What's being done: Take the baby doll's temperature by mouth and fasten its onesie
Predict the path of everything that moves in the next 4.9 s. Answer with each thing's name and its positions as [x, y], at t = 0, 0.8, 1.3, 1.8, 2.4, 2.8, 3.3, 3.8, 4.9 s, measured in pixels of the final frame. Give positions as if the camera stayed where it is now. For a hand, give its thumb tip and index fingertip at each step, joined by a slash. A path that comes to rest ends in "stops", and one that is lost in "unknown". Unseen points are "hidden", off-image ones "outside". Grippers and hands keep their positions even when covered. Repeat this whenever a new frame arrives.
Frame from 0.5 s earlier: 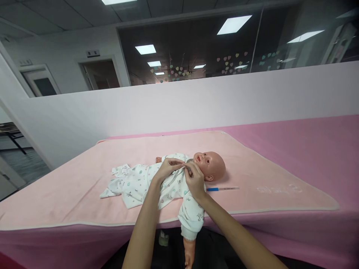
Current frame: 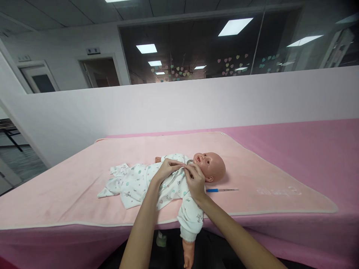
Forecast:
left hand: [183, 166]/[186, 165] [185, 168]/[187, 165] [183, 166]/[185, 163] [183, 166]/[185, 161] [182, 166]/[184, 162] [181, 174]/[185, 162] [164, 175]/[170, 169] [163, 178]/[170, 174] [171, 176]/[171, 175]
right hand: [187, 168]/[182, 166] [187, 168]/[185, 164] [187, 170]/[184, 165] [188, 168]/[185, 164] [185, 170]/[183, 166] [186, 168]/[183, 164] [175, 173]/[170, 169] [176, 177]/[172, 176] [176, 172]/[171, 171]

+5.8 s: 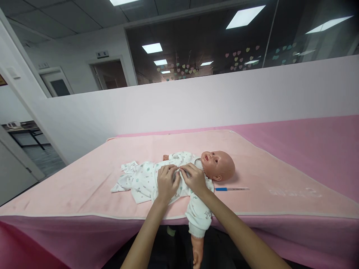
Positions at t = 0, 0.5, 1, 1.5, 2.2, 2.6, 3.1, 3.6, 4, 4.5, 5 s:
left hand: [178, 172]/[180, 169] [178, 171]/[180, 170] [177, 172]/[180, 171] [177, 172]/[179, 171] [177, 172]/[179, 171] [179, 173]/[179, 173] [179, 174]/[178, 176] [178, 178]/[177, 180] [167, 183]/[164, 190] [167, 183]/[168, 181] [162, 178]/[166, 177]
right hand: [183, 169]/[179, 169] [182, 170]/[178, 170] [181, 172]/[179, 173] [183, 170]/[179, 170] [183, 169]/[178, 169] [183, 170]/[178, 170] [184, 170]/[178, 170] [185, 169]/[180, 169] [187, 167]/[182, 167] [173, 183]/[169, 183] [172, 176]/[170, 178]

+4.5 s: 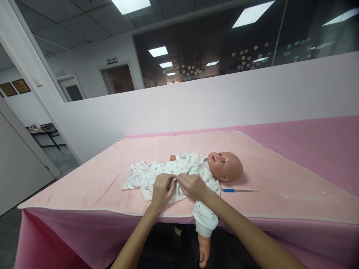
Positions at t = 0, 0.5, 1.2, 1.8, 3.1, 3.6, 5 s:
left hand: [174, 182]/[175, 180] [169, 178]/[173, 177] [175, 180]/[176, 174] [175, 180]/[177, 175] [174, 179]/[176, 181] [169, 176]/[168, 175] [164, 177]/[168, 175]
right hand: [181, 182]/[177, 182] [180, 175]/[178, 177] [180, 176]/[176, 176] [181, 178]/[176, 177] [179, 176]/[177, 176] [185, 173]/[183, 173] [235, 186]/[230, 182]

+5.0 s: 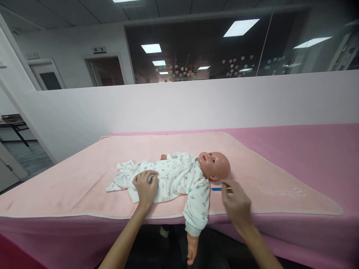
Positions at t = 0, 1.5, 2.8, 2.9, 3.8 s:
thermometer with blue cap: [225, 189] [230, 183] [195, 178] [207, 152] [204, 163]
right hand: [224, 185]/[219, 182] [237, 174]/[236, 172] [203, 157]/[218, 167] [203, 154]/[218, 165] [212, 141]/[227, 154]

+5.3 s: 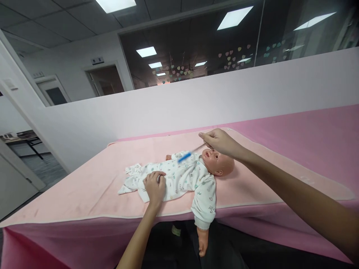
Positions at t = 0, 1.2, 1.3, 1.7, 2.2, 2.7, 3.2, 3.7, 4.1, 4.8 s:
thermometer with blue cap: [192, 152] [191, 147] [206, 125] [192, 142] [192, 151] [210, 125] [188, 139] [180, 151] [184, 149] [185, 154]
right hand: [197, 136]/[213, 145] [198, 132]/[211, 142] [199, 129]/[212, 140] [201, 126]/[213, 137] [198, 128]/[212, 140] [198, 127]/[210, 138] [195, 129]/[206, 141] [192, 133]/[200, 147] [188, 140]/[197, 151] [192, 137]/[202, 147]

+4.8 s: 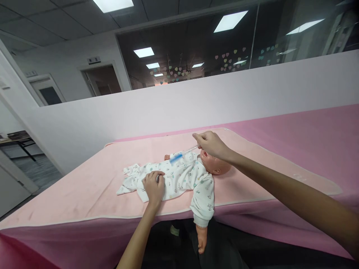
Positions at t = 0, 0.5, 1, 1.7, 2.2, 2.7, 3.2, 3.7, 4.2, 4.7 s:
thermometer with blue cap: [185, 153] [183, 154] [189, 148] [187, 154] [189, 149] [192, 139] [191, 141] [189, 151] [197, 149] [221, 128]
right hand: [191, 136]/[201, 146] [191, 133]/[203, 143] [194, 130]/[205, 142] [194, 131]/[207, 143] [195, 128]/[205, 138] [196, 117]/[207, 126] [198, 121]/[211, 128] [194, 136]/[205, 145] [201, 142]/[213, 150] [210, 137]/[220, 145]

